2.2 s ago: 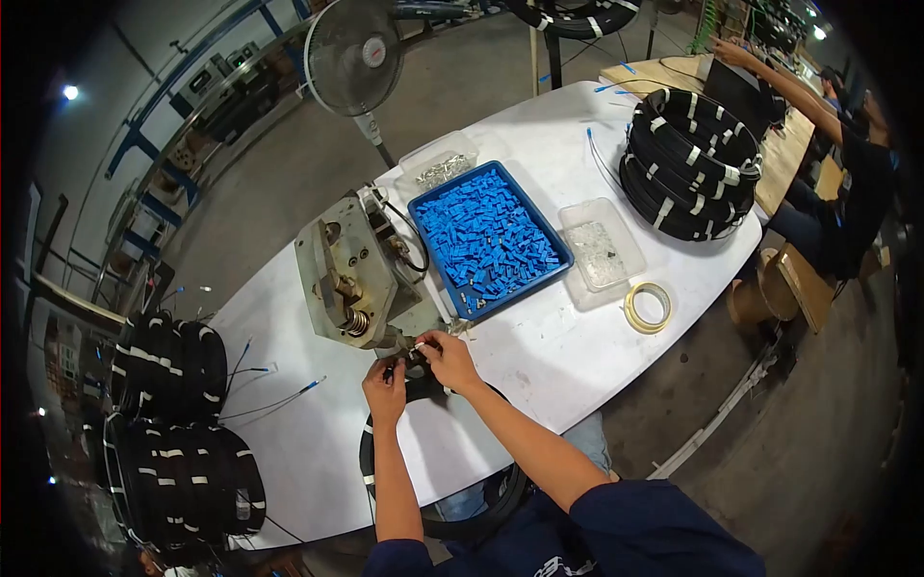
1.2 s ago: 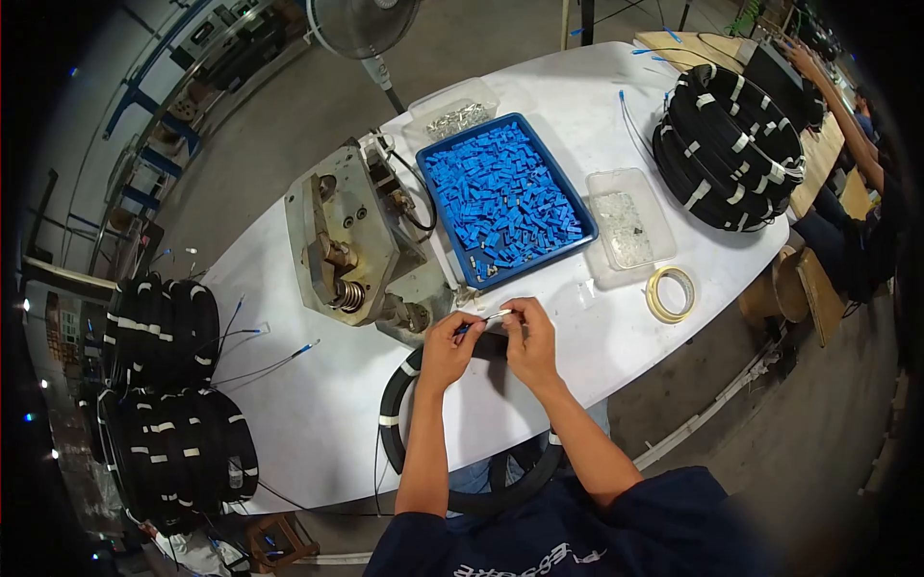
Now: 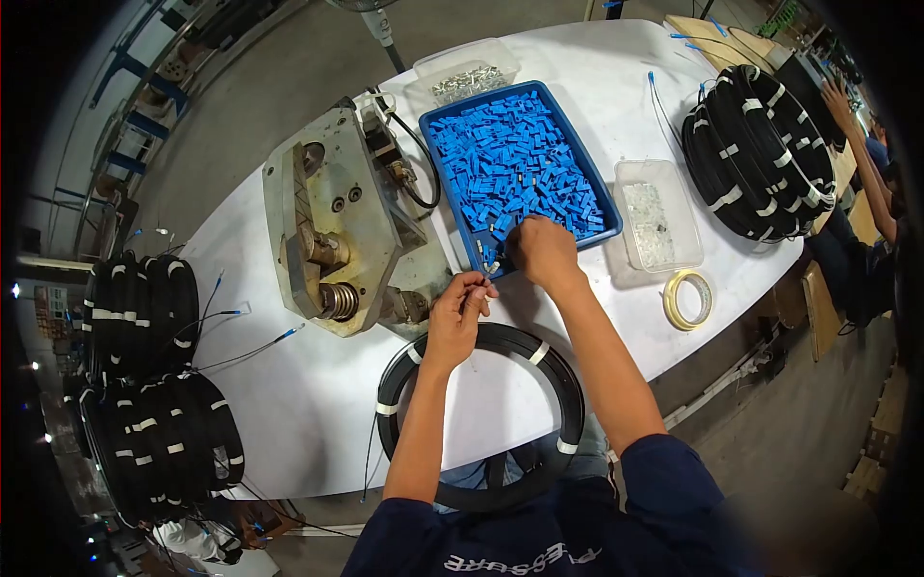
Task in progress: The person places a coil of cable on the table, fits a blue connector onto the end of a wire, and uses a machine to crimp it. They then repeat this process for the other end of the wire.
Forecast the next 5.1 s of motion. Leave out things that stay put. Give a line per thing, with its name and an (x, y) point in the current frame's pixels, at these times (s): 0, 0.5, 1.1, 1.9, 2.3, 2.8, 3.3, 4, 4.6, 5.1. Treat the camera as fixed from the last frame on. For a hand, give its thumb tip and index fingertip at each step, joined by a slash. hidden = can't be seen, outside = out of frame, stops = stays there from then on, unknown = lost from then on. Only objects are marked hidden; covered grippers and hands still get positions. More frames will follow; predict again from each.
blue connector housing: hidden (509, 263) (514, 286) (487, 309) (509, 303) (522, 288) (519, 290) (503, 293) stops
left hand: (482, 288)/(486, 283) (479, 294)/(483, 280) (485, 301)/(488, 294) (474, 301)/(485, 295) (483, 302)/(490, 294) (491, 306)/(495, 296) (490, 305)/(495, 293) (486, 302)/(488, 291) (484, 304)/(485, 299) (486, 304)/(487, 303)
right hand: (518, 243)/(516, 241) (507, 274)/(506, 261) (516, 292)/(519, 277) (491, 316)/(508, 294) (507, 309)/(515, 296) (520, 295)/(527, 281) (519, 297)/(525, 282) (503, 301)/(512, 283) (495, 302)/(499, 295) (495, 300)/(496, 303)

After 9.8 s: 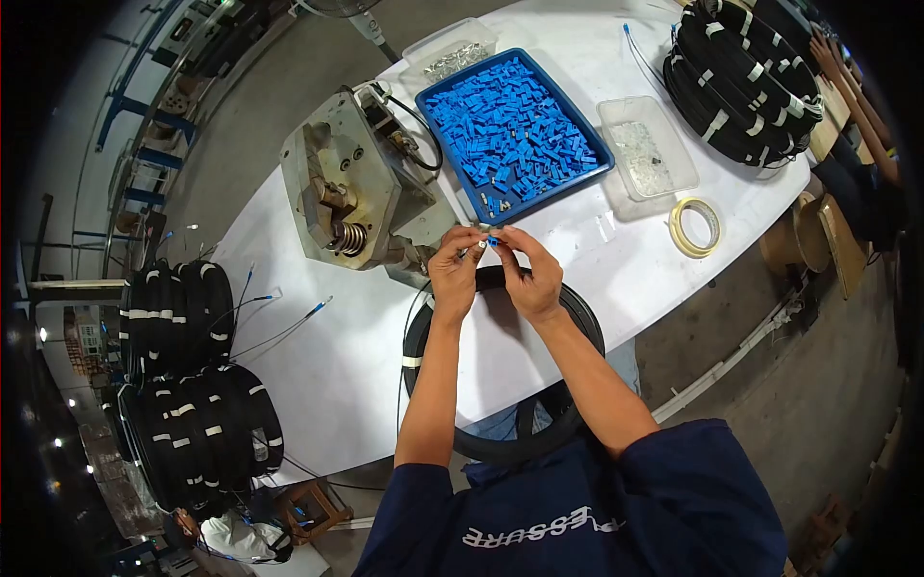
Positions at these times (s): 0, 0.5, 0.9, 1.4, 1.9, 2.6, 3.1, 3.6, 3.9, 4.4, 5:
right hand: (498, 246)/(509, 227) (501, 248)/(506, 236) (504, 242)/(508, 230) (501, 236)/(506, 218) (497, 236)/(497, 230) (494, 234)/(495, 236) (496, 239)/(498, 241) (503, 234)/(505, 237) (501, 237)/(504, 241) (500, 235)/(502, 240) (506, 227)/(504, 235)

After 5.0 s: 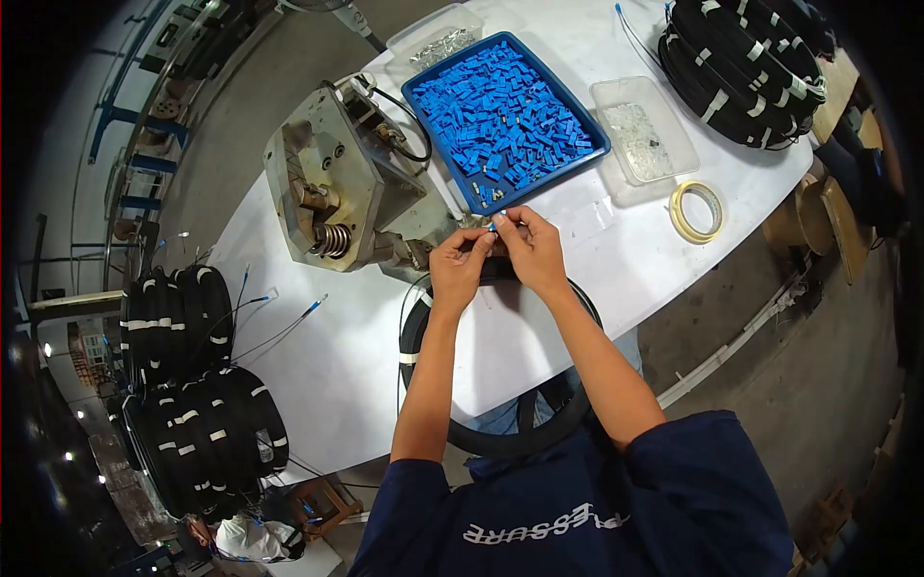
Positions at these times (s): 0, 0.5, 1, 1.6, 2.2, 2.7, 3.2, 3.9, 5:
left hand: (489, 238)/(491, 232) (488, 248)/(480, 228) (485, 249)/(480, 240) (496, 238)/(490, 228) (498, 238)/(491, 228) (499, 235)/(493, 225) (503, 236)/(498, 234) (508, 239)/(505, 238) (516, 236)/(508, 241)
right hand: (498, 218)/(496, 226) (516, 205)/(507, 220) (514, 204)/(513, 223) (515, 206)/(513, 225) (513, 206)/(512, 226) (510, 207)/(510, 226) (513, 206)/(510, 225) (512, 212)/(512, 232) (513, 214)/(511, 232)

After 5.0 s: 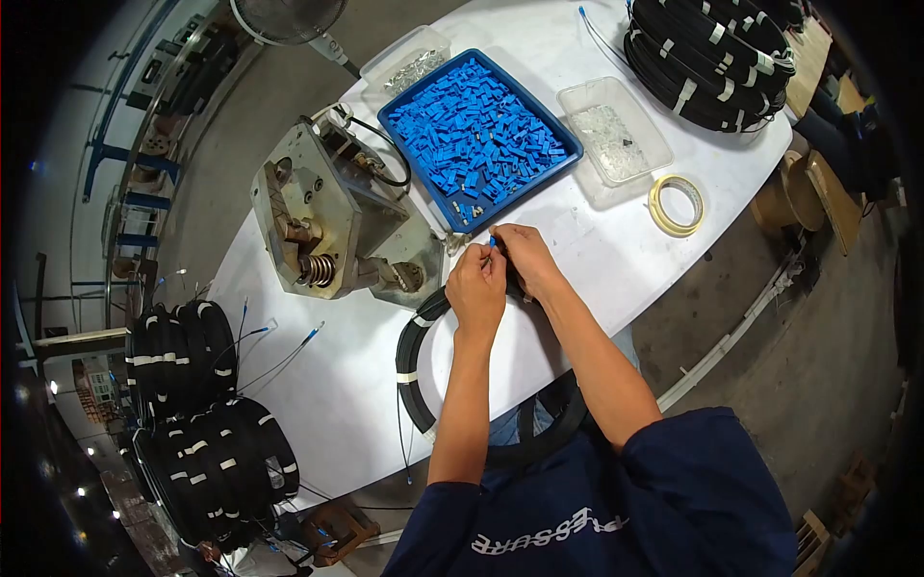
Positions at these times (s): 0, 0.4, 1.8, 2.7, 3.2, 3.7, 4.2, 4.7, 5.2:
coil of black cable: (497, 369) (495, 370) (560, 318) (566, 313) (564, 315) (562, 316) stops
blue connector housing: (492, 241) (496, 236) (616, 181) (603, 175) (594, 172) (592, 172) (582, 170) (562, 169) (542, 196)
small clear dust cap: hidden hidden hidden hidden hidden hidden (598, 154) (583, 153) (555, 189)
left hand: (496, 250)/(489, 255) (494, 245)/(490, 247) (608, 194)/(606, 182) (603, 184)/(599, 174) (592, 181)/(588, 177) (591, 181)/(585, 176) (583, 178)/(578, 172) (563, 183)/(558, 172) (537, 204)/(535, 192)
right hand: (492, 228)/(492, 247) (501, 222)/(496, 237) (630, 191)/(621, 202) (624, 164)/(620, 159) (614, 165)/(606, 156) (611, 156)/(601, 149) (611, 159)/(605, 152) (590, 158)/(588, 154) (562, 182)/(560, 175)

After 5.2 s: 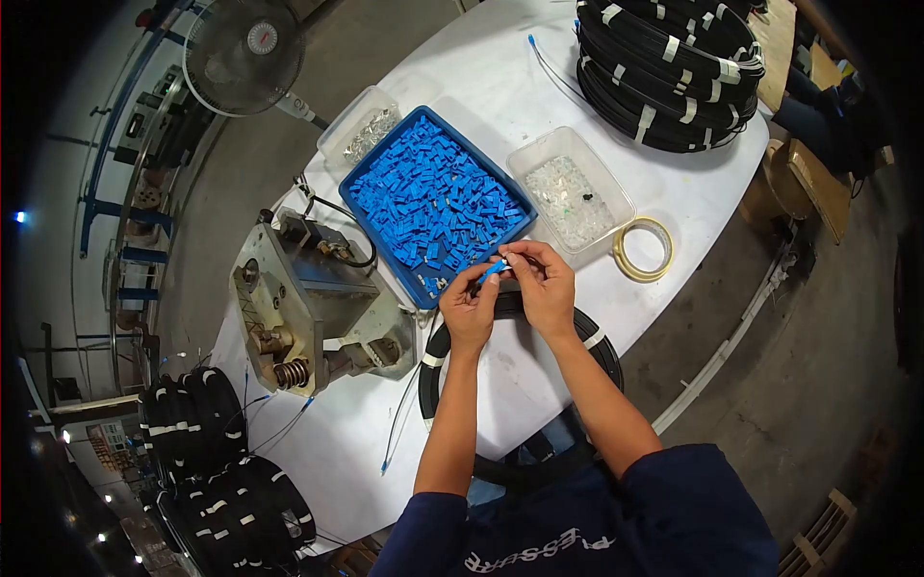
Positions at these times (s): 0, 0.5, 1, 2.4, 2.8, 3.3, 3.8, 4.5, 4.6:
blue connector housing: (497, 268) (492, 267) (492, 266) (495, 260) (496, 260) (495, 260) (495, 259) (431, 272) (420, 281)
left hand: (492, 278)/(489, 265) (489, 276)/(488, 266) (490, 274)/(488, 264) (495, 271)/(499, 264) (494, 272)/(498, 262) (493, 271)/(497, 263) (490, 270)/(496, 262) (448, 271)/(464, 272) (438, 283)/(453, 284)
right hand: (513, 255)/(511, 247) (513, 256)/(514, 237) (511, 257)/(513, 244) (509, 258)/(503, 242) (512, 255)/(503, 245) (511, 258)/(501, 247) (510, 259)/(501, 244) (500, 279)/(497, 258) (493, 300)/(494, 274)

